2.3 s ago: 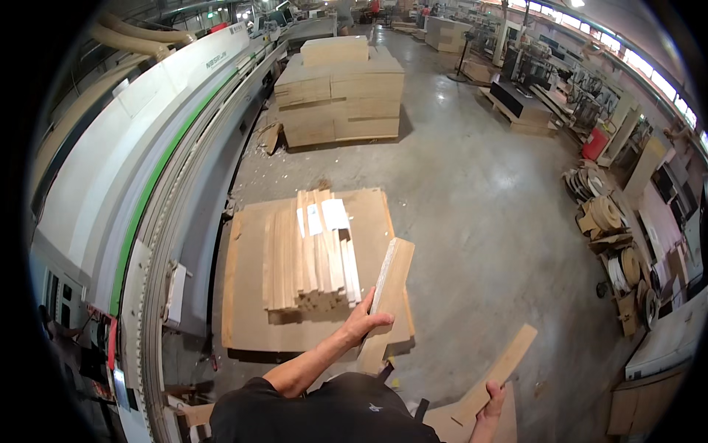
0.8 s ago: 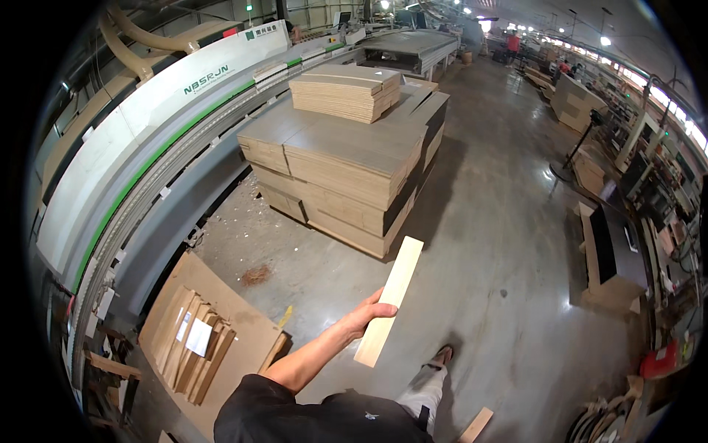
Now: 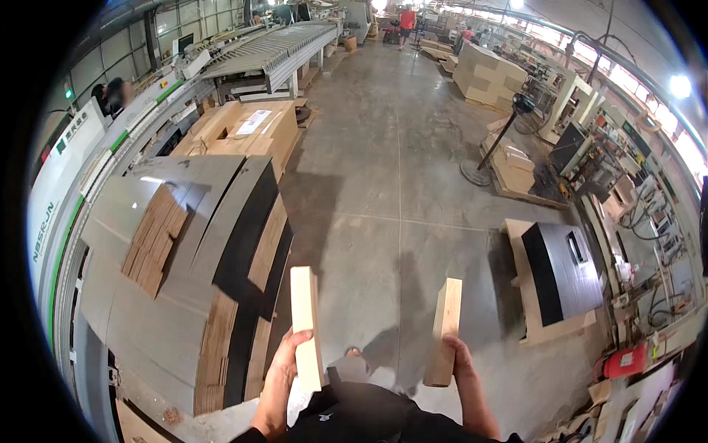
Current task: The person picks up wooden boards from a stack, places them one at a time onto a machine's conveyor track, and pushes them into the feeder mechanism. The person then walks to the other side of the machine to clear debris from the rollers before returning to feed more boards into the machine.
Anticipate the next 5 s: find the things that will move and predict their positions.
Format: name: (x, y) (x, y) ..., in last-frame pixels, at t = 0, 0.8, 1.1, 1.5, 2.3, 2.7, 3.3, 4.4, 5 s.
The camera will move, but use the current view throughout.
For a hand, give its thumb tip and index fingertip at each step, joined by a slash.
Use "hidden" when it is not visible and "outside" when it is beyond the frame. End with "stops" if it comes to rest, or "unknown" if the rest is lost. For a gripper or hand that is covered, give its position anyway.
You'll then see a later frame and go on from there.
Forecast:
thick bundle of wooden boards: (306, 327) (319, 132) (321, 100) (328, 59) (331, 44) (334, 40) (339, 32) (361, 27) (371, 25)
thin bundle of wooden boards: (444, 332) (411, 154) (396, 126) (393, 111) (370, 67) (365, 61) (363, 53) (376, 38) (387, 38)
left hand: (309, 336)/(314, 327) (310, 125)/(315, 132) (313, 95)/(318, 100) (324, 54)/(327, 60) (326, 40)/(327, 45) (331, 38)/(333, 41) (337, 31)/(336, 32) (359, 25)/(360, 27) (370, 23)/(370, 25)
right hand: (449, 339)/(439, 340) (411, 153)/(411, 161) (395, 123)/(396, 131) (393, 109)/(391, 113) (369, 65)/(370, 70) (364, 60)/(365, 63) (361, 52)/(363, 56) (375, 36)/(376, 39) (387, 36)/(387, 38)

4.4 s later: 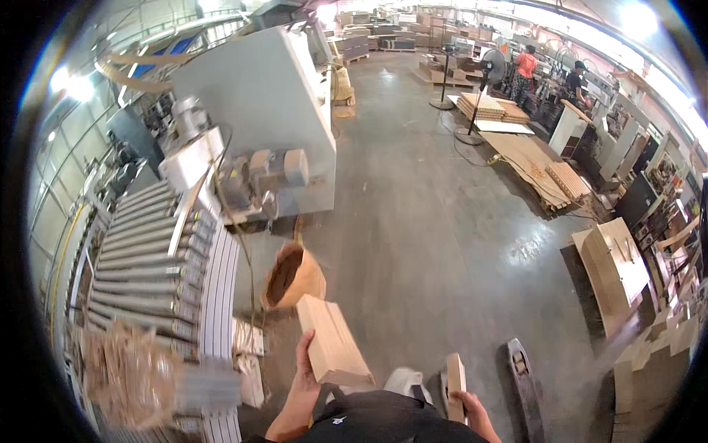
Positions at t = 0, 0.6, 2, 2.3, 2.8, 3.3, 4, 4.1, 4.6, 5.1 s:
thick bundle of wooden boards: (333, 341) (367, 155) (372, 62) (374, 51) (367, 45) (363, 35) (352, 31) (349, 31) (335, 34) (320, 39)
thin bundle of wooden boards: (455, 390) (463, 231) (425, 87) (413, 76) (407, 68) (394, 56) (376, 45) (373, 44) (353, 36) (330, 35)
left hand: (309, 333)/(325, 327) (356, 145)/(361, 152) (368, 59)/(370, 64) (369, 48)/(372, 52) (364, 43)/(366, 46) (361, 33)/(363, 36) (351, 30)/(353, 31) (348, 30)/(350, 31) (334, 33)/(335, 34) (318, 37)/(318, 40)
right hand: (455, 404)/(456, 398) (464, 234)/(462, 238) (424, 86)/(424, 90) (413, 76)/(413, 77) (406, 67)/(407, 70) (393, 55)/(394, 58) (375, 45)/(376, 47) (373, 43)/(373, 45) (353, 35)/(353, 37) (331, 34)/(330, 37)

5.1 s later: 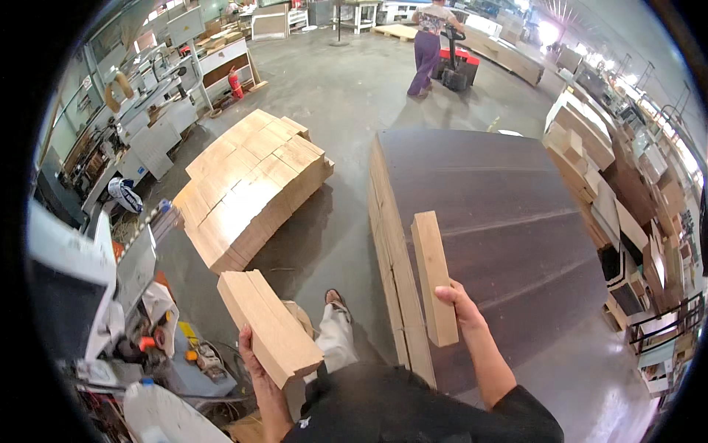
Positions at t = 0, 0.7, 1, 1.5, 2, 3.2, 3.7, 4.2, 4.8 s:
thick bundle of wooden boards: (269, 327) (267, 165) (265, 138) (272, 126) (291, 113) (212, 90) (195, 136) (176, 164) (161, 200)
thin bundle of wooden boards: (435, 278) (383, 146) (370, 117) (366, 96) (346, 75) (236, 78) (176, 117) (132, 173) (118, 226)
left hand: (245, 328)/(259, 312) (257, 160)/(267, 161) (256, 133)/(262, 141) (261, 122)/(267, 126) (278, 109)/(281, 114) (209, 87)/(210, 91) (192, 133)/(192, 139) (167, 166)/(169, 172) (154, 194)/(170, 195)
right hand: (440, 292)/(428, 278) (384, 136)/(375, 149) (374, 109)/(369, 118) (367, 89)/(366, 98) (346, 68)/(346, 74) (237, 75)/(240, 78) (179, 111)/(181, 114) (132, 166)/(135, 167) (115, 217)/(118, 226)

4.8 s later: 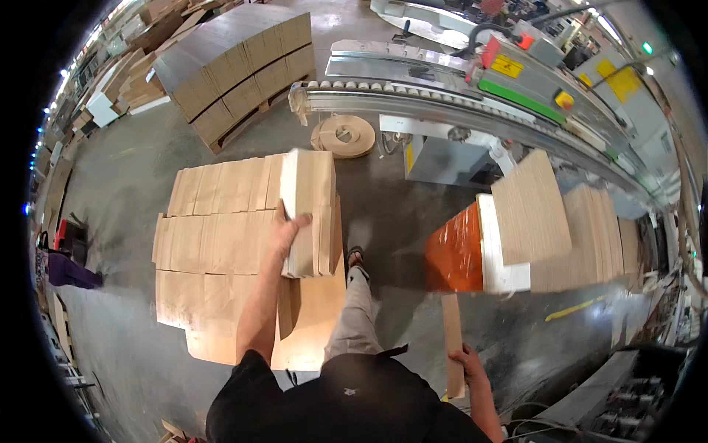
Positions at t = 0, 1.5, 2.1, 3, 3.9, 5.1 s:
thick bundle of wooden boards: (308, 213) (605, 205) (605, 220) (606, 225) stops
thin bundle of wooden boards: (454, 344) (489, 280) (584, 335) (611, 269) stops
narrow wooden board: hidden hidden hidden hidden (597, 297) (390, 81)
left hand: (308, 220)/(288, 199) (592, 218)/(609, 184) (599, 248)/(611, 213) (583, 288)/(581, 262) (572, 266)/(572, 245) (362, 82)/(365, 85)
right hand: (452, 352)/(453, 346) (473, 296)/(485, 294) (574, 346)/(558, 351) (602, 262)/(605, 298) (604, 291)/(598, 295) (391, 100)/(410, 85)

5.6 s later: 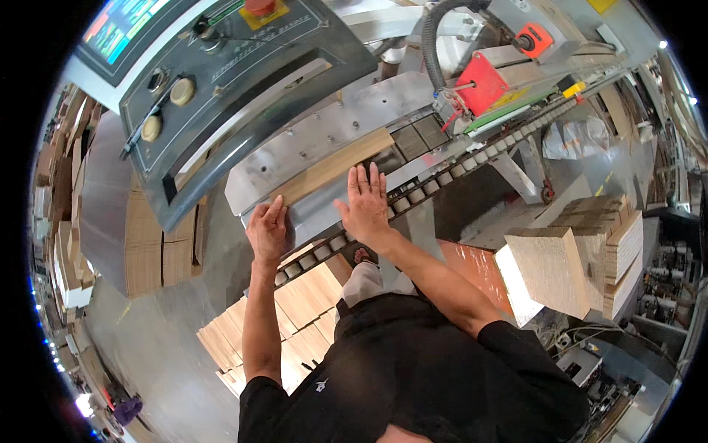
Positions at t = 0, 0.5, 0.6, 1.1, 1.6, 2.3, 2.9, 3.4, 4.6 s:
narrow wooden board: (330, 169) (365, 149) (377, 142) (390, 138) (391, 134) (421, 119) hidden hidden hidden
narrow wooden board: hidden hidden hidden hidden hidden hidden hidden (617, 292) (338, 196)
left hand: (284, 210)/(282, 198) (319, 187)/(319, 177) (329, 182)/(329, 172) (353, 168)/(353, 159) (357, 161)/(356, 154) (410, 137)/(404, 131) (455, 239)/(457, 233) (468, 268)/(470, 260) (296, 237)/(298, 228)
right hand: (337, 202)/(356, 168) (360, 173)/(391, 149) (366, 165)/(399, 143) (386, 153)/(421, 136) (376, 157)/(404, 138) (410, 197)/(420, 171) (625, 306)/(628, 313) (616, 304)/(611, 301) (363, 217)/(375, 182)

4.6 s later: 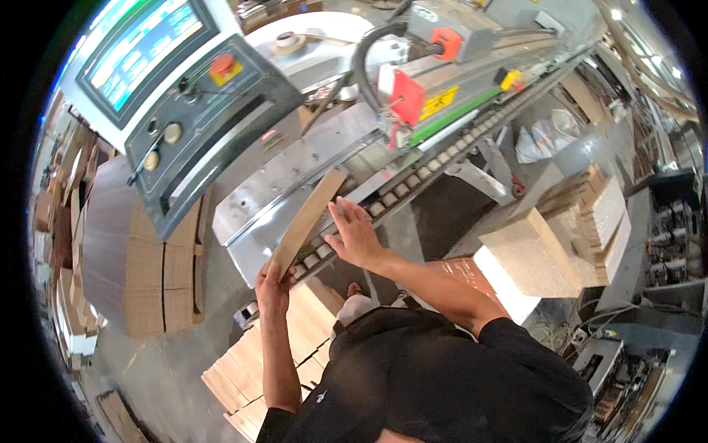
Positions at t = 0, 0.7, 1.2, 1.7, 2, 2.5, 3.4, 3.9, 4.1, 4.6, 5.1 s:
narrow wooden board: (305, 223) (282, 214) (283, 212) (301, 197) (319, 184) (343, 166) hidden hidden hidden hidden hidden
narrow wooden board: hidden hidden hidden hidden hidden hidden hidden (616, 263) (614, 260) (563, 263) (358, 233)
left hand: (274, 263)/(276, 256) (256, 259)/(244, 246) (245, 255)/(244, 244) (262, 241)/(261, 232) (283, 226)/(280, 216) (320, 196)/(318, 189) (371, 171)/(362, 168) (405, 235)/(403, 231) (419, 243)/(419, 238) (489, 284)/(496, 253) (308, 278)/(309, 275)
right hand: (330, 238)/(334, 204) (306, 232)/(313, 199) (299, 232)/(313, 198) (315, 214)/(334, 182) (328, 196)/(355, 167) (341, 185)/(365, 161) (553, 258)/(566, 245) (608, 272)/(600, 275) (612, 279)/(607, 278) (512, 269)/(522, 250) (386, 224)/(378, 226)

